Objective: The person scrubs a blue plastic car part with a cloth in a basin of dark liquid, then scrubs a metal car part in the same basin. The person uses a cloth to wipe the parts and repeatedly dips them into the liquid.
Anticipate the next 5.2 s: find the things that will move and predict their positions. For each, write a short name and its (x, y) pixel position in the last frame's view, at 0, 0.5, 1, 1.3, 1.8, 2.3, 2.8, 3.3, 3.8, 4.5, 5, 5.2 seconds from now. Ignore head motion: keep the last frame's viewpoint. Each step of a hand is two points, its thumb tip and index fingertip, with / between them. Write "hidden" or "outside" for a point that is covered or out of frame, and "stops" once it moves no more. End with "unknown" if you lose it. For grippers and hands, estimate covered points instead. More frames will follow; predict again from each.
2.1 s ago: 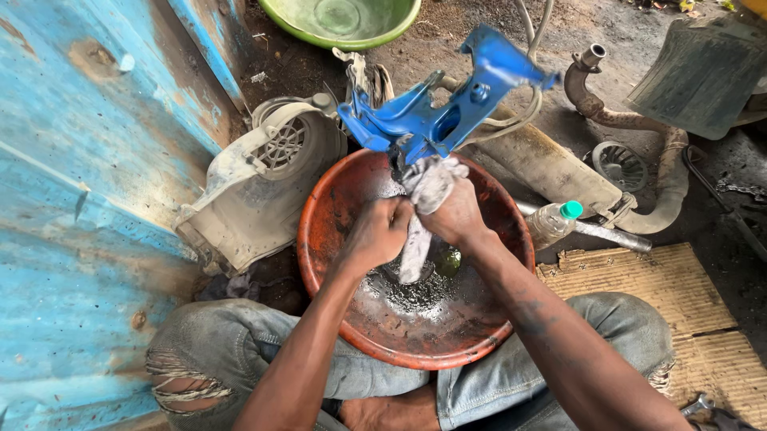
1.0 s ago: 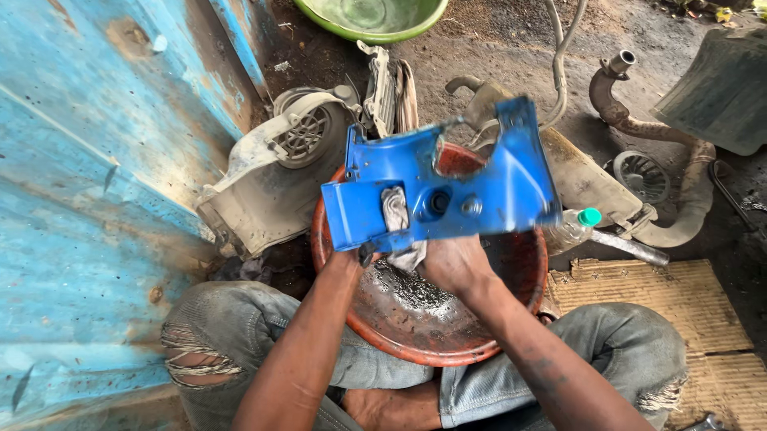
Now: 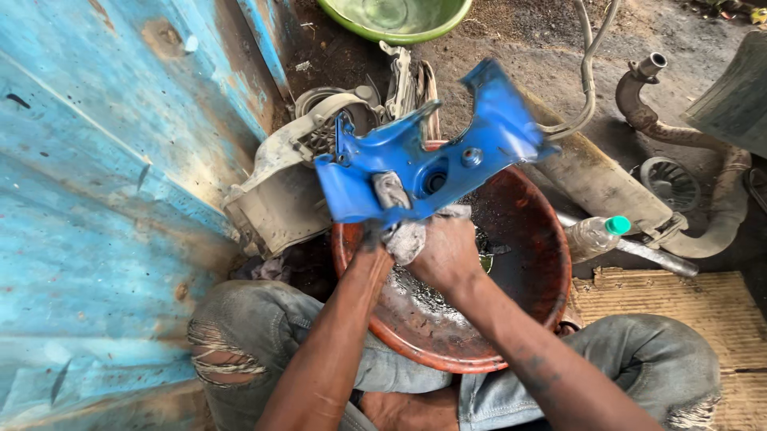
blue plastic engine shroud: (434, 162) (445, 179) (424, 163) (438, 172) (385, 140) (434, 170) (417, 165) (421, 196) (429, 195) (433, 203) (436, 197) (433, 204)
grey-white cloth rag: (403, 225) (405, 245) (418, 243) (414, 240) (447, 229) (432, 290) (437, 238) (443, 245) (444, 247) (448, 256) (445, 272) (445, 300)
left hand: (387, 182)/(400, 179) (394, 189)/(405, 188) (390, 185)/(401, 185) (395, 189)/(406, 190) (357, 173)/(366, 173) (383, 183)/(395, 184) (367, 180)/(382, 184) (385, 193)/(395, 191) (389, 180)/(395, 177) (401, 194)/(410, 194) (399, 186)/(408, 186) (400, 195)/(410, 201)
right hand: (395, 234)/(401, 225) (411, 272)/(397, 243) (423, 254)/(430, 241) (412, 255)/(417, 241) (470, 260)/(465, 247) (403, 250)/(402, 258) (471, 267)/(448, 259) (449, 174)/(398, 219) (474, 183)/(408, 202) (471, 185)/(414, 202) (470, 194)/(416, 206) (449, 202)/(414, 212)

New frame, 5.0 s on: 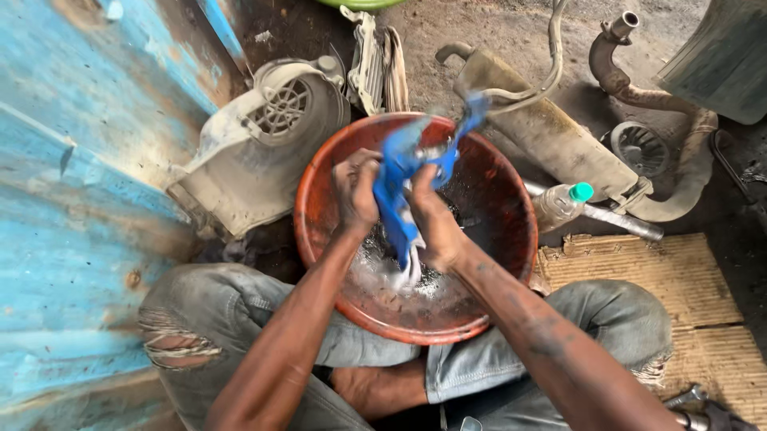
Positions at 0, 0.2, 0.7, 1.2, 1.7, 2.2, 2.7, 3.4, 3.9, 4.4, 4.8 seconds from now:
blue plastic engine shroud: (405, 180) (403, 188) (379, 186) (394, 199) (391, 191) (412, 203) (413, 213) (414, 212) (395, 190) (411, 209) (390, 181)
grey-white cloth rag: (410, 257) (410, 286) (424, 180) (408, 166) (401, 172) (437, 177) (391, 129) (400, 134) (437, 169) (415, 165) (408, 176)
left hand: (366, 169)/(376, 169) (368, 178)/(379, 184) (361, 168)/(380, 171) (360, 170)/(390, 177) (363, 164)/(386, 185) (374, 177)/(393, 183) (376, 182)/(393, 197) (387, 181)/(399, 208) (362, 169)/(377, 194) (366, 175)/(397, 185) (351, 157)/(373, 168)
right hand: (434, 177)/(382, 189) (414, 185)/(380, 196) (443, 155)/(427, 153) (392, 194)/(411, 163) (390, 171)/(383, 178) (439, 144)/(451, 165) (414, 127)/(410, 122) (410, 128)/(408, 131) (459, 103)/(457, 101) (403, 121)/(400, 110) (415, 196)/(413, 181)

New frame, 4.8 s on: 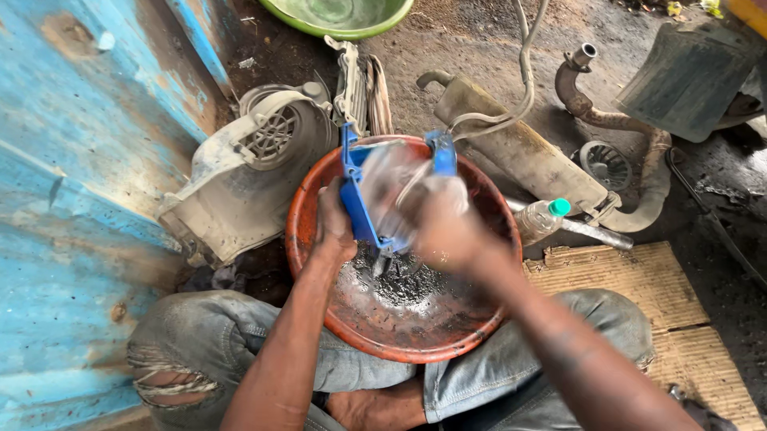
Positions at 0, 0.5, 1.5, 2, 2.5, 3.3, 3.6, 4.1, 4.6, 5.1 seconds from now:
blue plastic engine shroud: (378, 198) (384, 208) (374, 183) (367, 181) (366, 182) (378, 207) (374, 207) (377, 203) (392, 218) (411, 118)
grey-white cloth rag: (398, 192) (415, 218) (403, 169) (404, 210) (404, 212) (422, 206) (428, 207) (455, 195) (456, 191) (433, 212)
left hand: (338, 175)/(361, 185) (355, 179)/(369, 202) (331, 157)/(339, 187) (312, 167)/(343, 167) (318, 172)/(344, 168) (340, 172)/(358, 188) (337, 175)/(362, 178) (331, 170)/(347, 175) (359, 173)/(375, 192) (373, 173)/(407, 174)
right hand: (405, 211)/(403, 196) (420, 266)/(421, 241) (411, 211)/(410, 194) (442, 229)/(425, 208) (414, 249)/(385, 222) (441, 214)/(417, 186) (440, 209)/(418, 183) (464, 202)/(465, 159) (450, 177)/(440, 177) (452, 195)/(456, 174)

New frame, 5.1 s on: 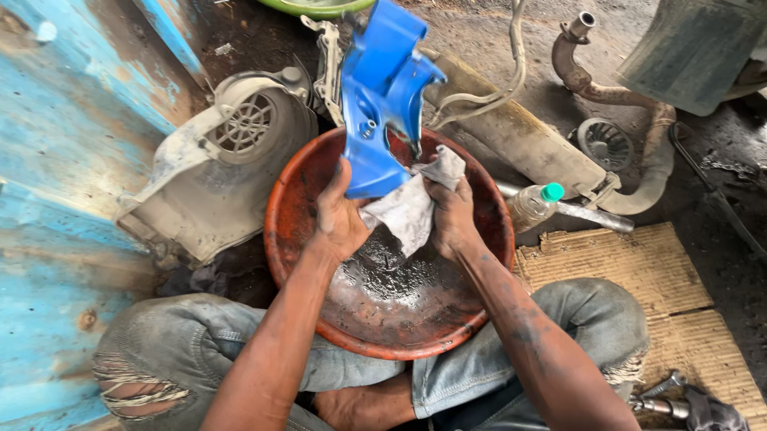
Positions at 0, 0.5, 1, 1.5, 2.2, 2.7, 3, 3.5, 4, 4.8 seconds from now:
blue plastic engine shroud: (381, 102) (360, 127) (344, 135) (339, 135) (280, 138) (273, 133) (275, 144) (249, 136) (265, 137) (308, 127)
grey-white cloth rag: (413, 201) (436, 210) (425, 211) (400, 231) (345, 221) (364, 246) (347, 252) (326, 275) (335, 242) (396, 219)
left hand: (339, 163)/(382, 162) (274, 187)/(386, 177) (347, 171)/(376, 160) (333, 180)/(374, 160) (282, 160)/(319, 148) (265, 151)/(317, 136) (258, 154)/(300, 139) (245, 156)/(289, 138) (256, 152)/(303, 147) (380, 133)/(370, 148)
right hand: (433, 182)/(436, 160) (437, 184)/(436, 170) (436, 184)/(442, 168) (406, 204)/(399, 201) (334, 242)/(337, 225) (334, 240)/(324, 227) (378, 249)/(353, 232) (357, 251)/(325, 246) (366, 254)/(342, 223) (413, 209)/(409, 193)

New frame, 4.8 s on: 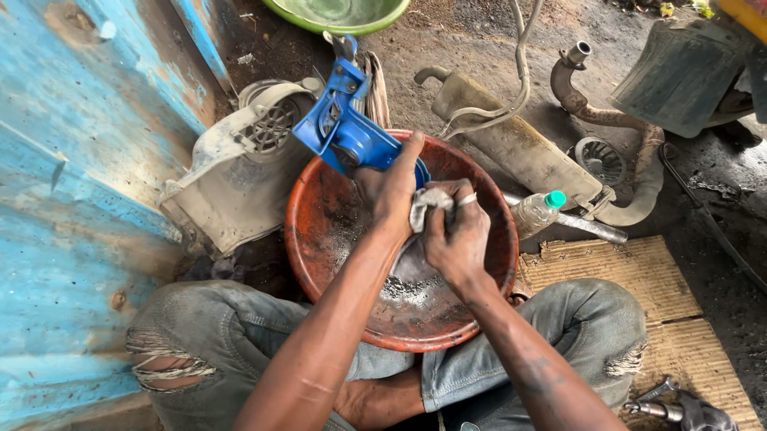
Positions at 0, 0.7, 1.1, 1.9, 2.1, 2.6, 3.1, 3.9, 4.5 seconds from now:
blue plastic engine shroud: (350, 129) (426, 166) (423, 184) (398, 182) (413, 180) (407, 187) (407, 177) (418, 192) (450, 154)
grey-white cloth rag: (425, 215) (416, 192) (435, 203) (525, 170) (518, 175) (445, 195) (441, 172) (445, 182) (520, 203)
left hand: (417, 136)/(402, 152) (447, 220)/(424, 186) (447, 239)/(412, 199) (412, 230)/(366, 182) (418, 233)/(381, 177) (422, 245)/(389, 197) (426, 247)/(378, 200) (436, 251)/(392, 204) (413, 218)/(409, 158)
right hand: (441, 206)/(438, 192) (447, 202)/(448, 185) (458, 200)/(460, 189) (555, 133)/(551, 133) (549, 137)/(533, 128) (460, 186)/(463, 173) (453, 182)/(456, 176) (461, 188)/(467, 169) (513, 146)/(511, 135)

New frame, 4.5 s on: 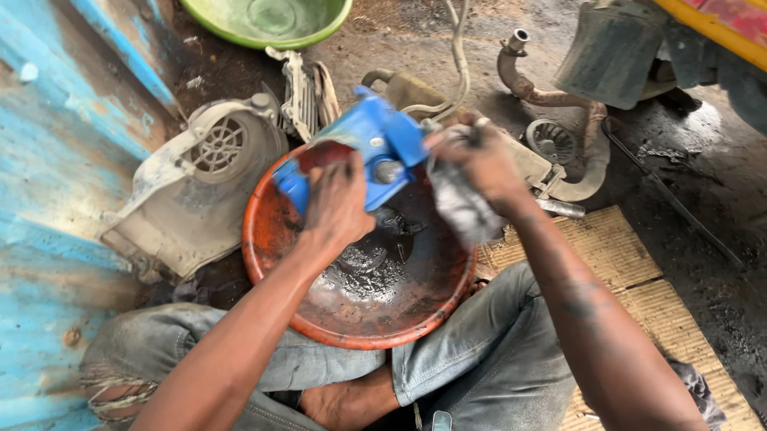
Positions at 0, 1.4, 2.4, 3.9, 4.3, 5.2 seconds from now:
blue plastic engine shroud: (366, 153) (595, 231) stops
grey-white cloth rag: (461, 192) (480, 166) (490, 251) (518, 260) stops
large beige cover with round grille: (195, 192) (195, 192) (163, 181) (171, 175) stops
small grey metal housing: (234, 103) (234, 103) (234, 103) (234, 103) (246, 104) (224, 47)
left hand: (366, 218)/(353, 161) (403, 129)/(399, 156) (256, 196)/(231, 191) (208, 124)/(208, 109) (282, 132)/(276, 119) (242, 46)/(217, 36)
right hand: (437, 138)/(444, 127) (481, 119)/(489, 117) (470, 220)/(465, 209) (400, 234)/(401, 228) (401, 226)/(390, 221) (395, 225)/(382, 213)

